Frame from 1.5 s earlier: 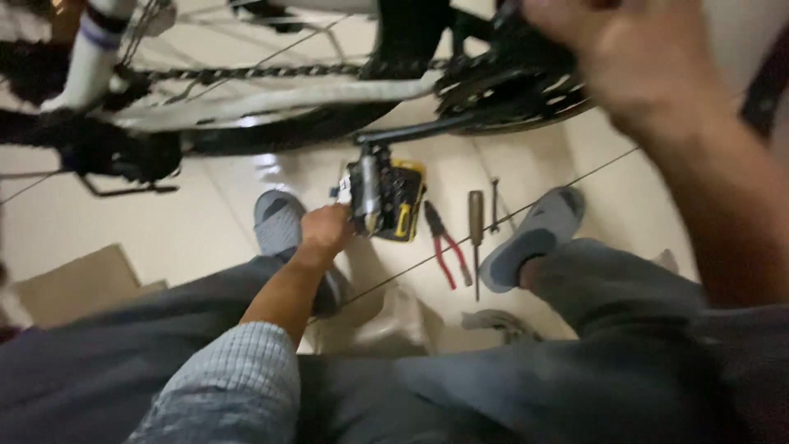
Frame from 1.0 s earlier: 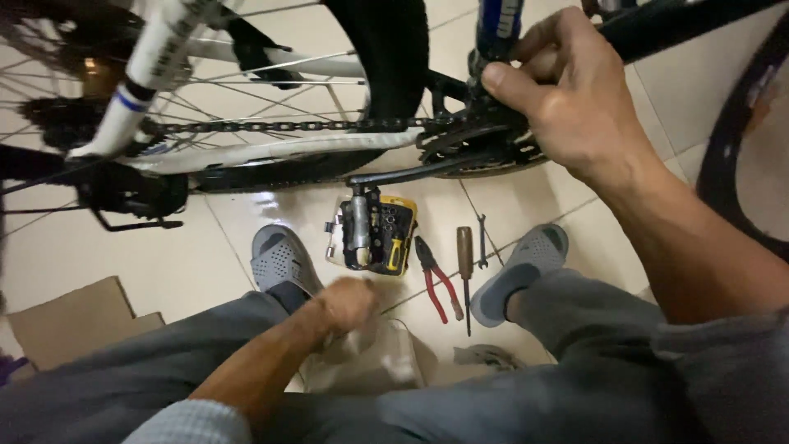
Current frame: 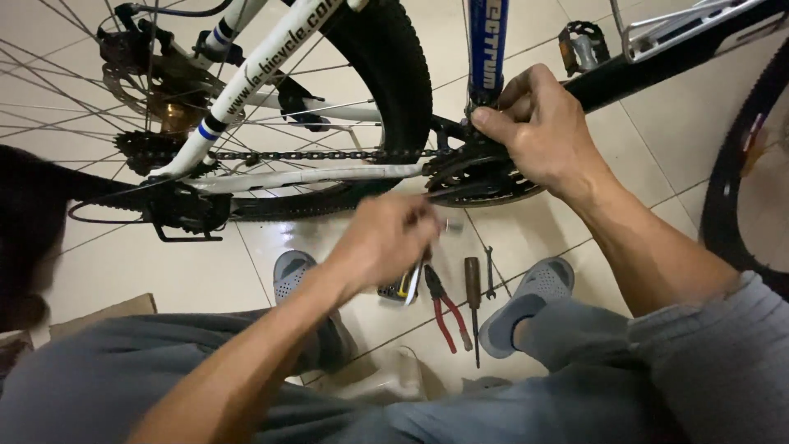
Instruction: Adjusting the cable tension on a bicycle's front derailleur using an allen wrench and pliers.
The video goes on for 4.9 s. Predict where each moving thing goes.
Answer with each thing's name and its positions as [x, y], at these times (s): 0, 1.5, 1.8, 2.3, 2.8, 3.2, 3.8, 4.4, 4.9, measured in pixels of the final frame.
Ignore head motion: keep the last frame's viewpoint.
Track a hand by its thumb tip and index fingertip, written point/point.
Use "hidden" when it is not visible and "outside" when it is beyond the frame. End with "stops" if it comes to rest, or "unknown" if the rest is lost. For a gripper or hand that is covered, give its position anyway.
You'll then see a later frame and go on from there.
silver Z-shaped allen wrench: [415, 274] hidden hidden [366, 305] stops
small silver socket: [451, 226] hidden hidden [391, 306] stops
left hand: [432, 226]/[439, 236] [393, 335]/[391, 336] [447, 228]/[452, 226] [463, 92]/[468, 84] [455, 82]/[459, 74] [450, 87]/[448, 95] [454, 105]/[466, 89] [448, 128]/[460, 83] [456, 127]/[459, 123]
right hand: [475, 115]/[504, 104] [474, 107]/[504, 92] [471, 110]/[500, 95] [469, 111]/[498, 97] [472, 111]/[498, 98] [472, 107]/[500, 100] [468, 109]/[484, 98] [469, 106]/[483, 92] [474, 112]/[488, 92]

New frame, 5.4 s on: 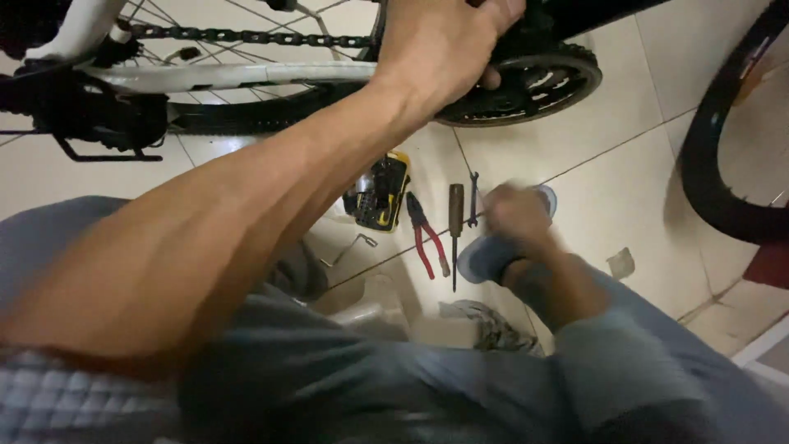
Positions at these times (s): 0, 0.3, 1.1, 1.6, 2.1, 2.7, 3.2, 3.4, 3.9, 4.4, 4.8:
red-handled pliers: [424, 231] [418, 221] [468, 212] [624, 62] outside outside [609, 18] [594, 39] [617, 27] [611, 41] [602, 36]
left hand: [510, 1]/[490, 21] [508, 14]/[504, 10] [494, 63]/[481, 35] [501, 51]/[497, 43] [503, 51]/[493, 48] [505, 50]/[500, 52] [512, 37]/[495, 45] outside outside outside [478, 39]/[474, 37]
right hand: [496, 188]/[503, 191] [405, 251]/[429, 235] [487, 237]/[488, 220] [612, 118]/[634, 133] [635, 68]/[679, 68] [635, 45]/[689, 53] [593, 81]/[626, 94] [577, 96]/[622, 104] [593, 77]/[650, 82] [584, 81]/[641, 81] [598, 78]/[634, 82]

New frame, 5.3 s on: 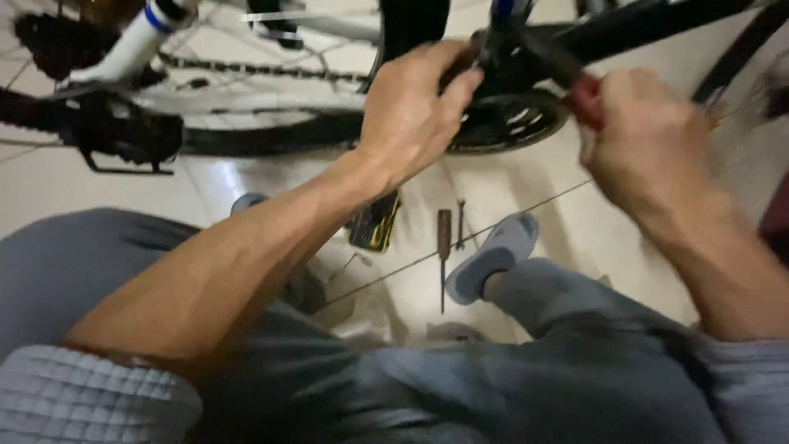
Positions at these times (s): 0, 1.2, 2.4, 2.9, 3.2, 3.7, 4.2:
red-handled pliers: [574, 84] [597, 97] [574, 91] [572, 90] [571, 89] [569, 87] [591, 82]
silver Z-shaped allen wrench: [344, 266] [353, 253] [428, 216] [378, 285] [395, 276] [434, 253] [499, 216]
small silver socket: [366, 260] [366, 261] [422, 297] hidden hidden hidden [511, 234]
left hand: [477, 74]/[481, 48] [343, 264]/[340, 265] [469, 160]/[472, 163] [416, 295]/[409, 297] [424, 289]/[414, 280] [415, 302]/[421, 291] [515, 244]/[518, 236]

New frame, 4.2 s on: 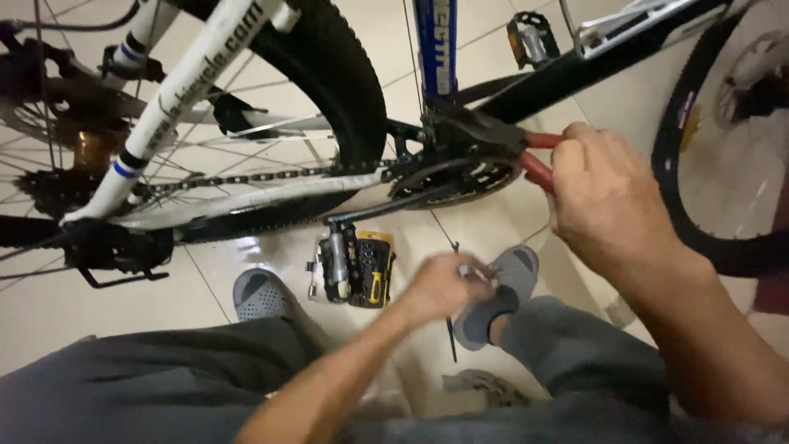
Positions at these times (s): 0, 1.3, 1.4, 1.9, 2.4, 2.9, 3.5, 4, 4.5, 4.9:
red-handled pliers: [518, 146] [562, 214] [562, 212] [548, 215] [535, 238] [532, 241] [549, 216] [535, 220] [514, 224] [510, 171]
silver Z-shaped allen wrench: [466, 271] [447, 340] [450, 340] [450, 274] [452, 279] [449, 316] [454, 334] [457, 298] [460, 261] [424, 207]
small silver socket: [488, 281] [512, 258] [512, 259] [492, 269] [502, 273] [505, 266] [509, 257] [503, 265] [500, 263] [404, 171]
left hand: [489, 294]/[493, 284] [476, 261]/[498, 277] [479, 258]/[499, 284] [484, 263]/[489, 289] [487, 268]/[488, 299] [504, 272]/[490, 277] [470, 250]/[482, 285] [481, 266]/[479, 294] [483, 244]/[488, 277] [389, 161]/[405, 172]
right hand: [551, 170]/[567, 170] [524, 269]/[507, 260] [521, 271]/[505, 260] [497, 289]/[497, 261] [493, 295]/[500, 273] [496, 292]/[494, 265] [509, 273]/[496, 251] [499, 280]/[488, 255] [480, 272]/[490, 255] [507, 215]/[530, 226]

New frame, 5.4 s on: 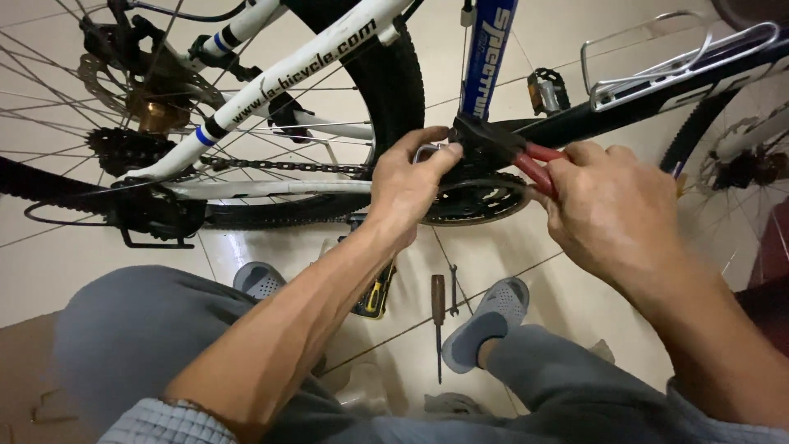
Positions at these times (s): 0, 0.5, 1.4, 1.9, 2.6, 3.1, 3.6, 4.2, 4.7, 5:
red-handled pliers: [515, 150] [533, 158] [520, 151] [523, 142] [527, 148] stops
silver Z-shaped allen wrench: [423, 152] [430, 138] [440, 120] [438, 124] [425, 143] [418, 154] [420, 169] [423, 187] [420, 202] [425, 191]
left hand: [455, 146]/[451, 133] [461, 137]/[465, 129] [471, 104]/[467, 109] [469, 109]/[467, 111] [442, 135]/[451, 134] [428, 150]/[437, 145] [438, 155]/[439, 143] [440, 141]/[445, 162] [439, 152]/[440, 144] [419, 158]/[437, 150]
right hand: [538, 197]/[557, 184] [543, 194]/[564, 194] [529, 162]/[567, 173] [535, 150]/[577, 157] [529, 145]/[578, 146] [537, 144]/[577, 146] [532, 147]/[575, 147] [535, 149]/[573, 147] stops

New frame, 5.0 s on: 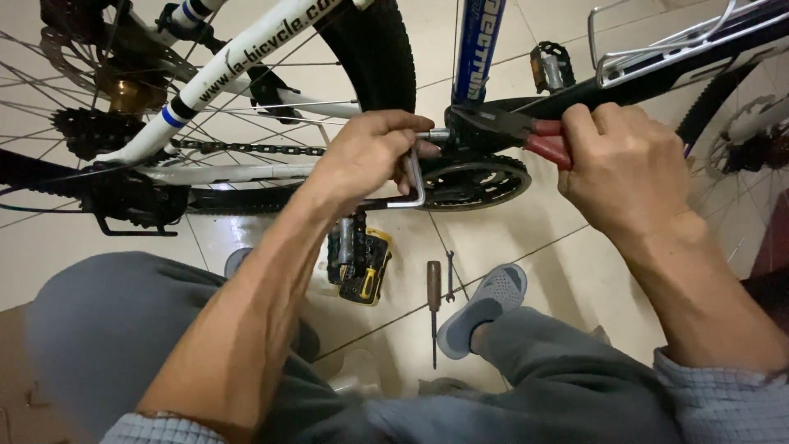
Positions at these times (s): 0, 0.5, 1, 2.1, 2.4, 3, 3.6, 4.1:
silver Z-shaped allen wrench: [417, 175] [421, 183] [415, 108] [397, 101] [398, 104] [409, 95] [413, 91] [407, 100]
left hand: [410, 139]/[430, 130] [414, 153]/[429, 128] [422, 137]/[430, 130] [433, 135]/[435, 133] [437, 134]/[441, 142] [453, 128]/[448, 143] [445, 121]/[447, 142] [439, 125]/[440, 134]
right hand: [542, 130]/[578, 130] [547, 130]/[582, 132] [548, 128]/[583, 134] [564, 161]/[570, 133] [566, 164]/[569, 136] [566, 166]/[567, 140] [554, 161]/[560, 148] [553, 161]/[559, 145]

